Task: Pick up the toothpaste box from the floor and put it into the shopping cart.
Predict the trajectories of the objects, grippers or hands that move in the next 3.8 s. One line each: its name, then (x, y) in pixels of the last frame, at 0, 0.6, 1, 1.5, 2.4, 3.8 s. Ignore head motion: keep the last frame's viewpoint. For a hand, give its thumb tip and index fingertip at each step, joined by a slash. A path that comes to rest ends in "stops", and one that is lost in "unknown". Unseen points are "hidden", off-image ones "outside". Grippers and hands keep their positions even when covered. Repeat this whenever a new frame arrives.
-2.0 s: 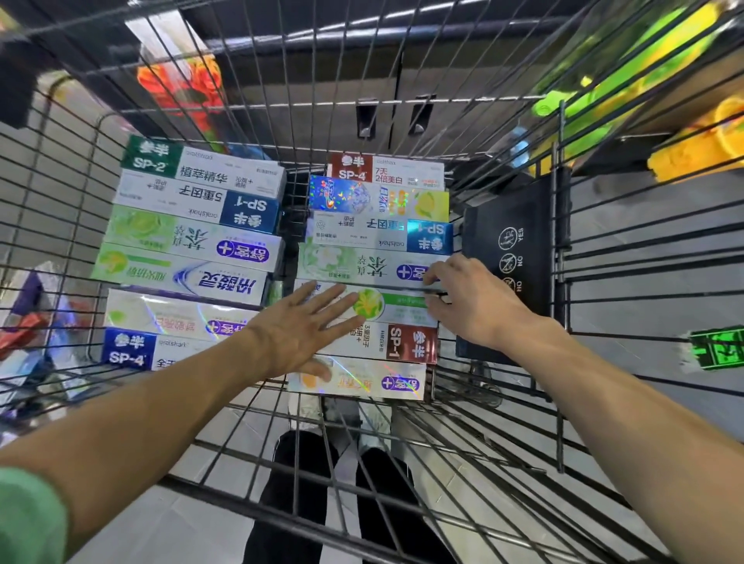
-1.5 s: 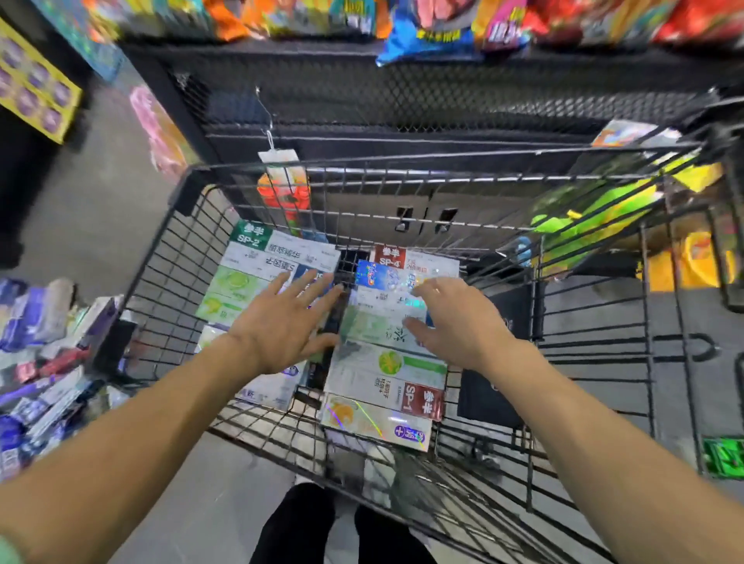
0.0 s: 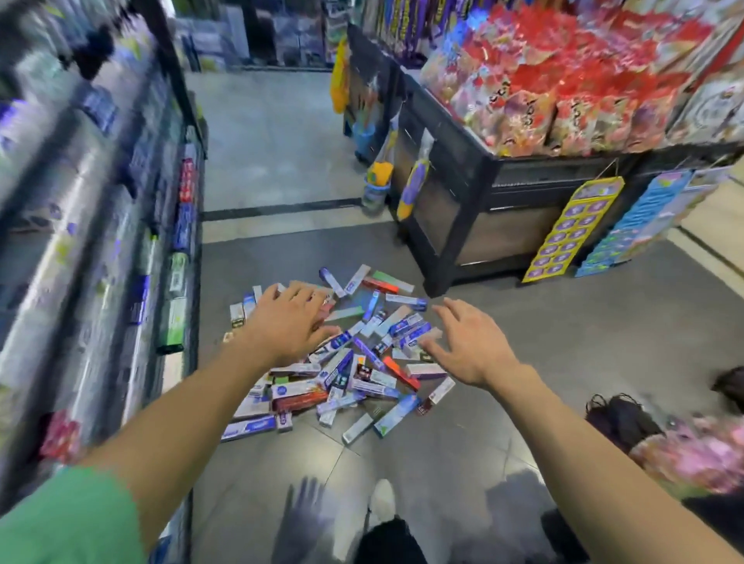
dark blue and white toothpaste box: (374, 388) (374, 388) (374, 388) (374, 388) (369, 386) (396, 384)
left hand: (339, 322)/(322, 290) (342, 318)/(326, 299) (324, 369)/(314, 352) (330, 374)/(323, 356) (336, 383)/(330, 364) (372, 429)/(367, 413)
right hand: (420, 336)/(435, 304) (377, 325)/(382, 304) (353, 375)/(362, 357) (353, 379)/(360, 364) (369, 395)/(373, 382) (393, 375)/(391, 379)

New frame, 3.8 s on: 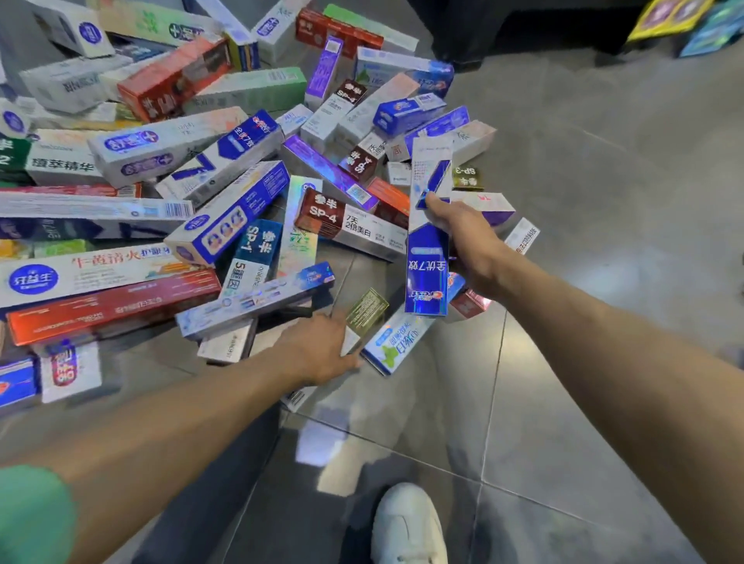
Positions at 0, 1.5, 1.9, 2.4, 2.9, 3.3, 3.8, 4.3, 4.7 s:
dark blue and white toothpaste box: (429, 227) (295, 27) hidden hidden hidden hidden hidden hidden hidden
gold and white SP-3 toothpaste box: (342, 344) (145, 14) hidden hidden hidden hidden hidden hidden hidden
left hand: (362, 358)/(341, 318) outside unknown
right hand: (421, 198)/(412, 214) outside/(263, 4) unknown

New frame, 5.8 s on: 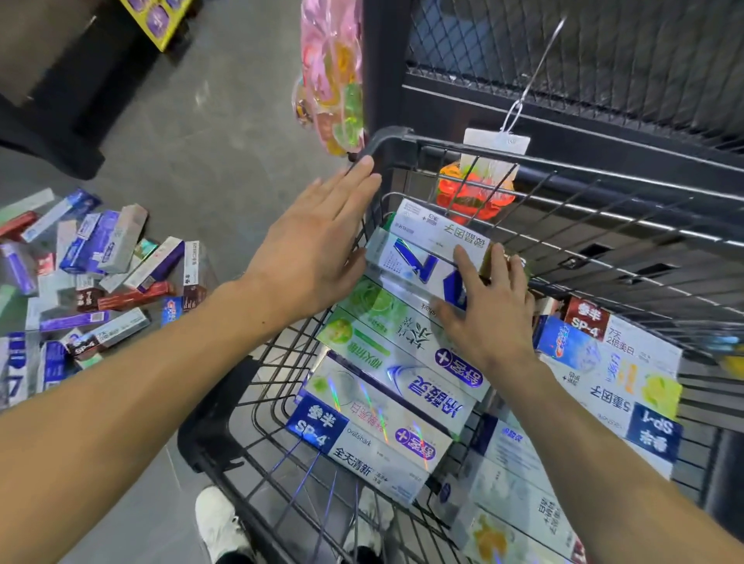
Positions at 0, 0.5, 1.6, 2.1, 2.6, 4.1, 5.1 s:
light blue Crest toothpaste box: (139, 354) (139, 354) (139, 354) (139, 354) (139, 354) (151, 336) outside
brown and white SP-4 toothpaste box: (108, 334) (108, 334) (108, 334) (108, 334) (108, 334) (101, 333) outside
left hand: (360, 251)/(371, 175) (368, 247)/(371, 174) outside (75, 384)/(52, 373) (126, 357)/(106, 341) (119, 332)/(94, 326) outside
right hand: (434, 295)/(462, 244) (420, 288)/(448, 241) outside (110, 351)/(107, 322) (160, 346)/(162, 324) (158, 342)/(166, 325) outside

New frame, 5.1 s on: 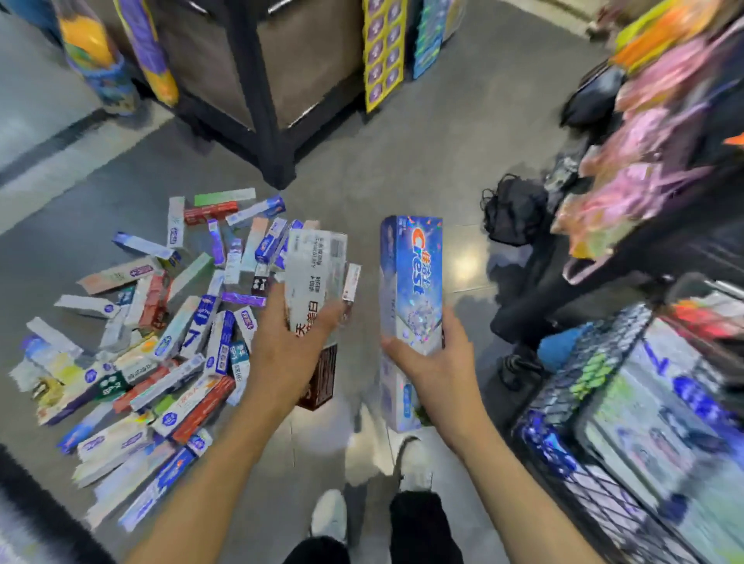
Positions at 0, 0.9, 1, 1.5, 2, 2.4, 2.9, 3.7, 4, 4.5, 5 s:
light blue Crest toothpaste box: (412, 320) outside outside (657, 400) (669, 397) (670, 397) (670, 397) hidden hidden hidden hidden
brown and white SP-4 toothpaste box: (314, 314) outside outside (699, 386) (695, 404) (662, 436) (649, 423) stops
left hand: (339, 302)/(315, 284) outside outside (719, 407)/(690, 366) (713, 426)/(682, 377) (669, 462)/(672, 417) (625, 436)/(654, 411) (673, 410)/(630, 332) (544, 341)/(500, 274) (279, 224)/(272, 194) (304, 255)/(299, 236)
right hand: (382, 343)/(404, 308) outside outside (655, 430)/(669, 393) (665, 423)/(685, 391) (716, 460)/(736, 430) (721, 478)/(729, 446) outside (694, 352)/(665, 274) (384, 231)/(400, 202) (350, 257)/(363, 238)

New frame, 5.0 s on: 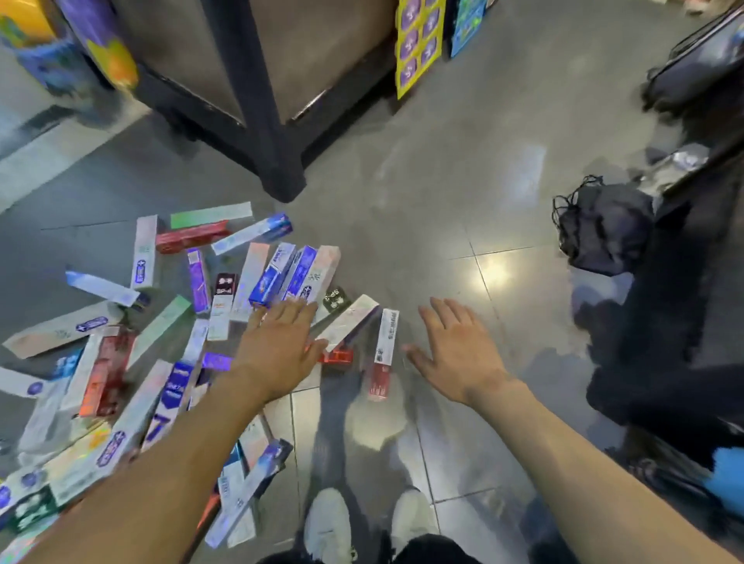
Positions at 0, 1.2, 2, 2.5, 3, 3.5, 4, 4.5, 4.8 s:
red and white SP-1 toothpaste box: (384, 352) (385, 353) (402, 325) outside hidden hidden hidden hidden hidden
white and purple toothpaste box: (346, 323) (351, 322) (342, 297) outside hidden hidden hidden hidden hidden
left hand: (323, 337)/(313, 297) (359, 337)/(339, 311) (349, 300)/(352, 301) unknown
right hand: (403, 341)/(423, 301) (378, 345)/(386, 342) (401, 313)/(395, 314) unknown

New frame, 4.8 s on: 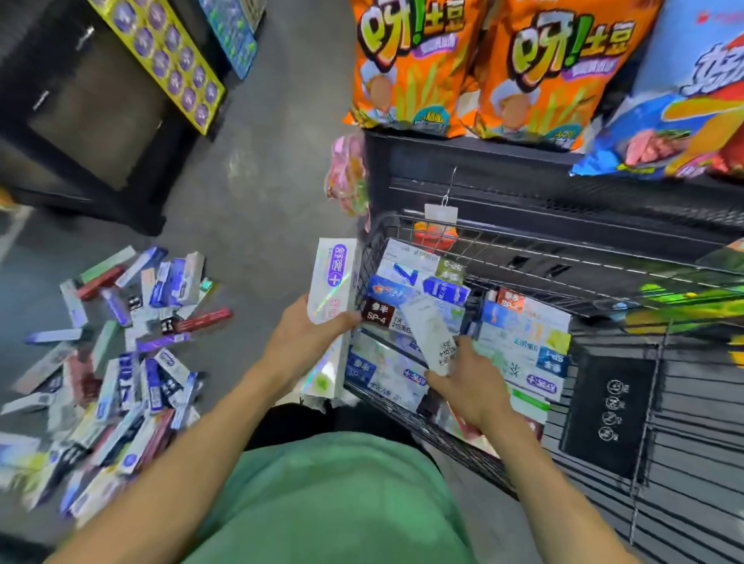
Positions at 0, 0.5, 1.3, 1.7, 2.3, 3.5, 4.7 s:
red and white SP-1 toothpaste box: (442, 355) (396, 349) (393, 350) (397, 348) (397, 348) hidden hidden
white and purple toothpaste box: (329, 317) (288, 315) (354, 321) (391, 371) (379, 376) hidden hidden
left hand: (356, 315)/(348, 294) (317, 312)/(306, 295) (365, 342)/(356, 303) (386, 386)/(413, 350) (372, 383)/(400, 357) (289, 84)/(265, 17) outside
right hand: (424, 371)/(451, 350) (397, 365)/(408, 337) (413, 365)/(425, 340) (468, 393)/(483, 372) (446, 382)/(462, 362) (343, 89)/(364, 27) outside

